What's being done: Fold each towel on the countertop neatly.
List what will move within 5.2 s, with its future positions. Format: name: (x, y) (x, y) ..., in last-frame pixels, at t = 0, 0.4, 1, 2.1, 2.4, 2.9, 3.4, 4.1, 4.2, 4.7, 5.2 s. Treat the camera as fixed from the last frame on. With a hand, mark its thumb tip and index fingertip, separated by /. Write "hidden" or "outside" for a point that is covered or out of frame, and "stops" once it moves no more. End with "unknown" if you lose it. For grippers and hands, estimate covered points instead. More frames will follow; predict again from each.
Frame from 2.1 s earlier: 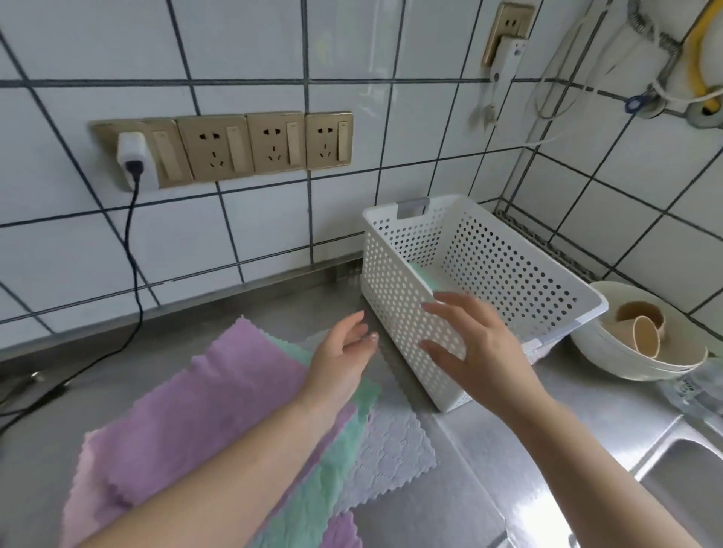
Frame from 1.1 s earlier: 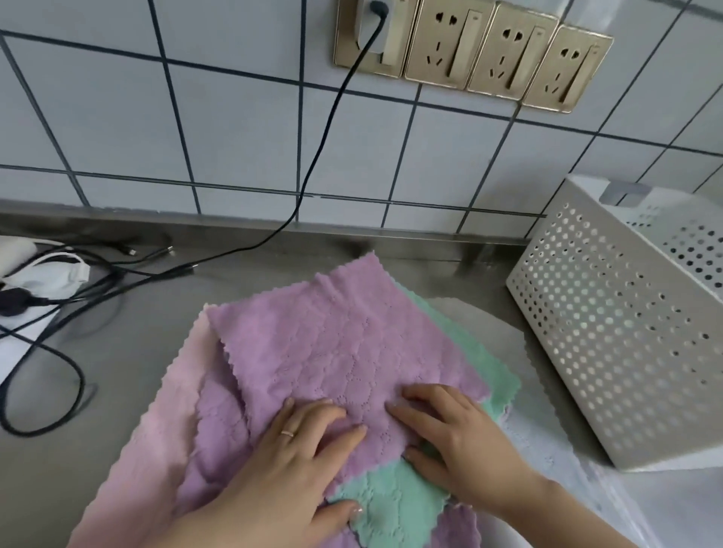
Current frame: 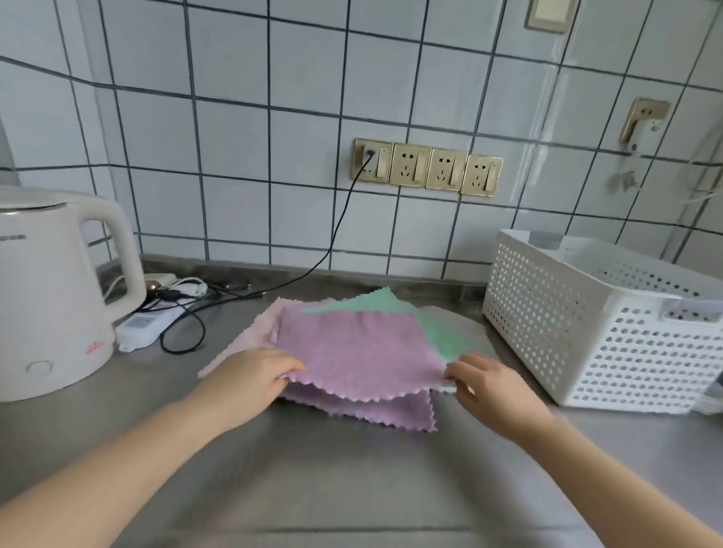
purple and grey towel: (361, 353) (367, 474) (366, 442) (360, 435) (353, 438) (351, 439) (383, 421) (392, 431) (392, 432) (395, 500) (390, 465)
left hand: (285, 369)/(306, 367) (263, 489)/(241, 503) (283, 393)/(267, 401) (336, 435)/(315, 390) (301, 436)/(277, 392) (271, 434)/(255, 425) (314, 321)/(309, 308) (329, 444)/(380, 449) (335, 451)/(380, 449) (331, 535)/(368, 520) (359, 485)/(367, 490)
right hand: (463, 388)/(451, 385) (498, 497)/(509, 507) (444, 398)/(450, 400) (384, 440)/(395, 401) (405, 430)/(410, 388) (345, 404)/(359, 391) (394, 375)/(401, 388) (428, 462)/(412, 451) (430, 491)/(405, 461) outside (435, 465)/(425, 466)

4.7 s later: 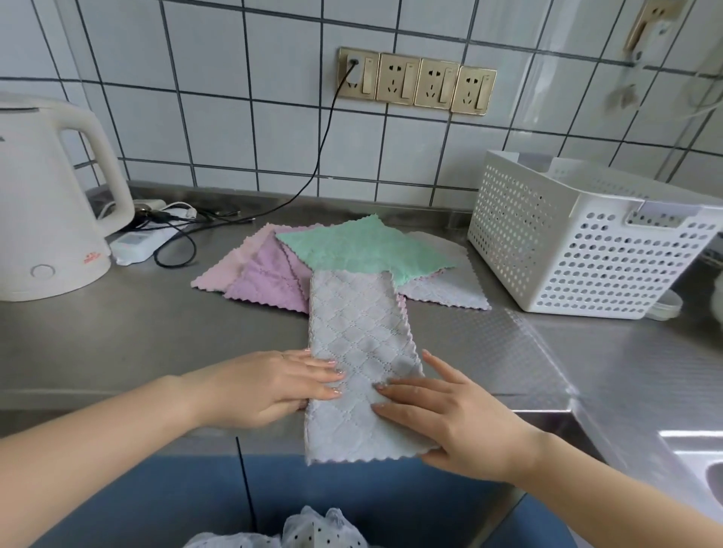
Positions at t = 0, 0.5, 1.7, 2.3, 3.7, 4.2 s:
purple and grey towel: (361, 364) (357, 333) (353, 337) (352, 329) (137, 327) (146, 332)
left hand: (308, 392)/(341, 383) (330, 351)/(338, 357) (345, 312)/(351, 276) (328, 318)/(310, 289) (93, 314)/(89, 286) (121, 317)/(120, 293)
right hand: (410, 446)/(376, 402) (395, 335)/(384, 331) (354, 303)/(348, 271) (373, 327)/(389, 297) (150, 320)/(161, 290) (134, 323)/(151, 296)

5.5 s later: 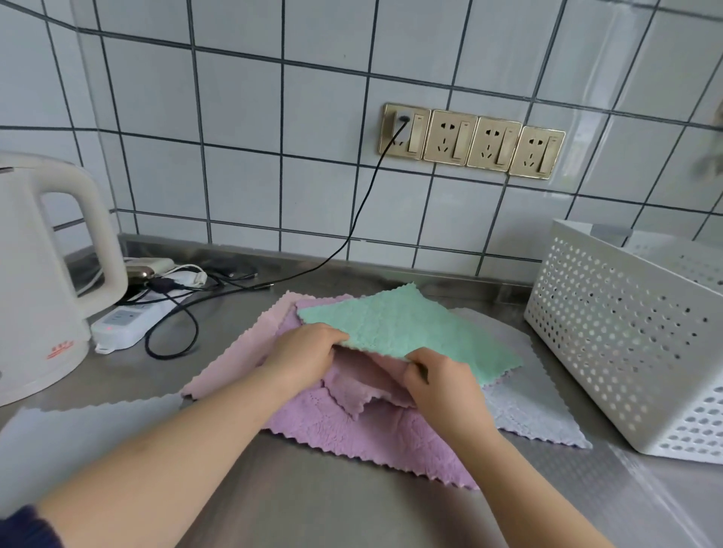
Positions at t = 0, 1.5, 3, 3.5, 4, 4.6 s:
green and pink towel: (407, 333) (417, 504) (406, 453) (394, 454) (412, 461) (435, 488)
left hand: (326, 341)/(350, 328) (311, 521)/(313, 526) (381, 461)/(363, 401) outside outside (357, 493)/(376, 493)
right hand: (412, 363)/(410, 377) (552, 527)/(537, 520) (453, 486)/(463, 431) (426, 414)/(404, 391) (407, 404)/(417, 403) (494, 468)/(471, 434)

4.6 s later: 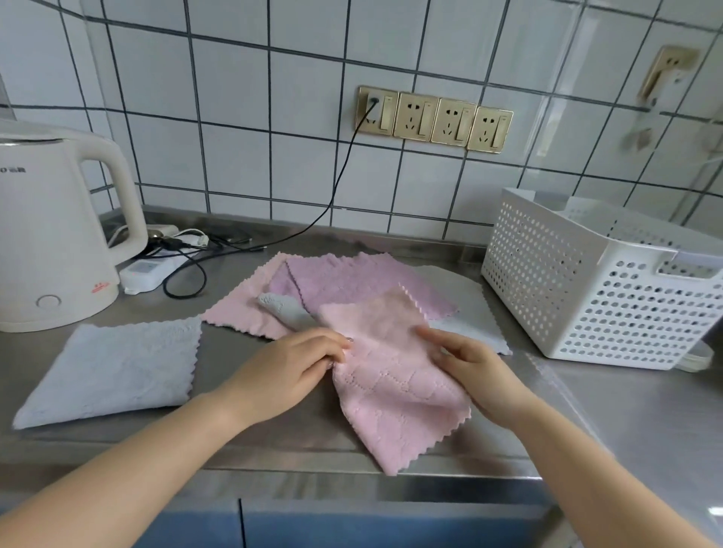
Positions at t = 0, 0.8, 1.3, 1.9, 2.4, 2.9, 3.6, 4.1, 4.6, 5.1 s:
green and pink towel: (390, 373) (399, 383) (394, 390) (396, 372) (392, 340) (388, 334) (377, 338) (387, 329) (245, 295) (121, 316)
left hand: (330, 359)/(344, 361) (340, 413)/(363, 404) (349, 485)/(384, 425) (359, 378)/(326, 408) (362, 321)/(376, 292) (363, 303)/(363, 284) (364, 325)/(345, 302) (357, 318)/(374, 285) (206, 287)/(220, 249) (73, 309)/(94, 270)
right hand: (429, 354)/(412, 330) (430, 404)/(427, 348) (433, 463)/(412, 400) (433, 438)/(421, 429) (415, 306)/(420, 325) (414, 298)/(419, 287) (392, 328)/(409, 308) (404, 322)/(421, 292) (275, 282)/(284, 248) (161, 308)/(192, 278)

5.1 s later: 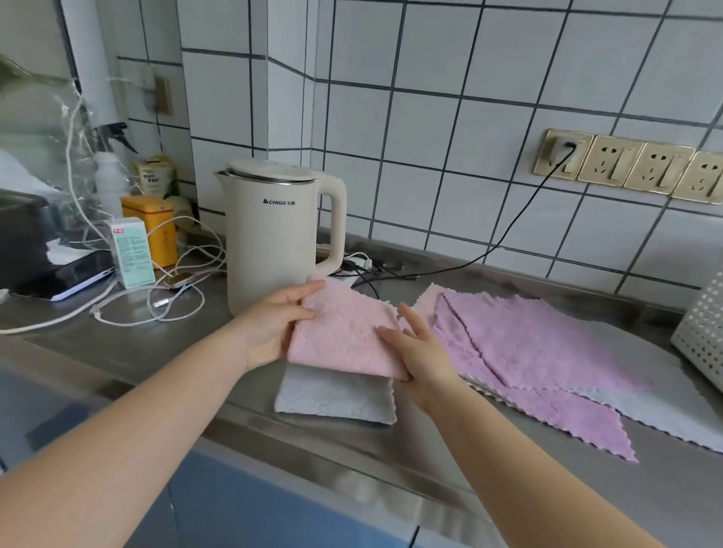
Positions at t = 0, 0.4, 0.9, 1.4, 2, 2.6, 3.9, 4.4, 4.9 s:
green and pink towel: (345, 331) (341, 362) (337, 370) (337, 374) (324, 366) stops
purple and grey towel: (537, 342) (537, 342) (537, 342) (537, 342) (537, 342) (552, 335) (595, 445) (586, 477) (558, 441)
left hand: (314, 318)/(326, 287) (298, 355)/(312, 326) (318, 326)/(327, 305) (330, 358)/(325, 329) (488, 355)/(496, 345) (503, 351)/(518, 350) (486, 433)/(506, 448) (470, 391)/(475, 395) (471, 362)/(471, 350)
right hand: (378, 331)/(395, 305) (380, 352)/(382, 315) (364, 339)/(355, 313) (339, 360)/(355, 335) (553, 378)/(539, 350) (585, 383)/(563, 370) (702, 504)/(688, 503) (663, 483)/(684, 493) (631, 425)/(629, 426)

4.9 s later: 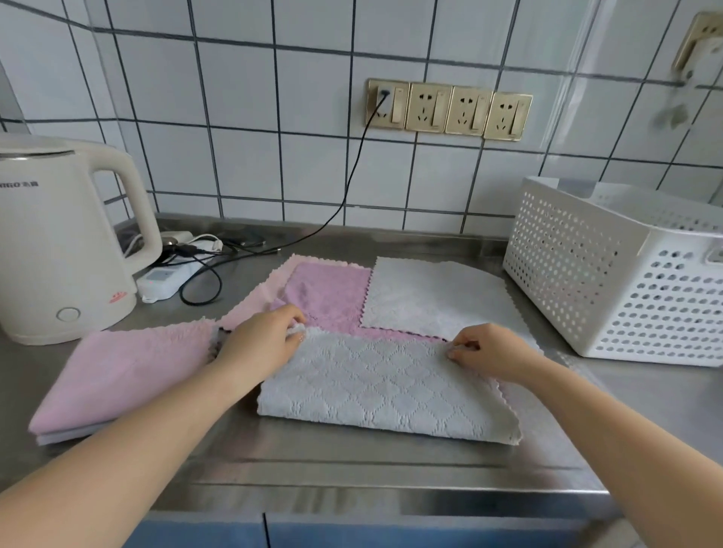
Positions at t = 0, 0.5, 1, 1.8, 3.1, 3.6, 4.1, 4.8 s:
left hand: (301, 327)/(304, 316) (365, 366)/(372, 342) (367, 380)/(359, 337) (311, 371)/(300, 334) (325, 375)/(354, 370) (354, 461)/(357, 444) (336, 445)/(352, 438) (330, 459)/(342, 461)
right hand: (448, 349)/(450, 350) (390, 354)/(379, 333) (398, 387)/(421, 347) (369, 364)/(379, 347) (429, 375)/(412, 366) (436, 453)/(427, 452) (436, 453)/(426, 450) (445, 462)/(442, 466)

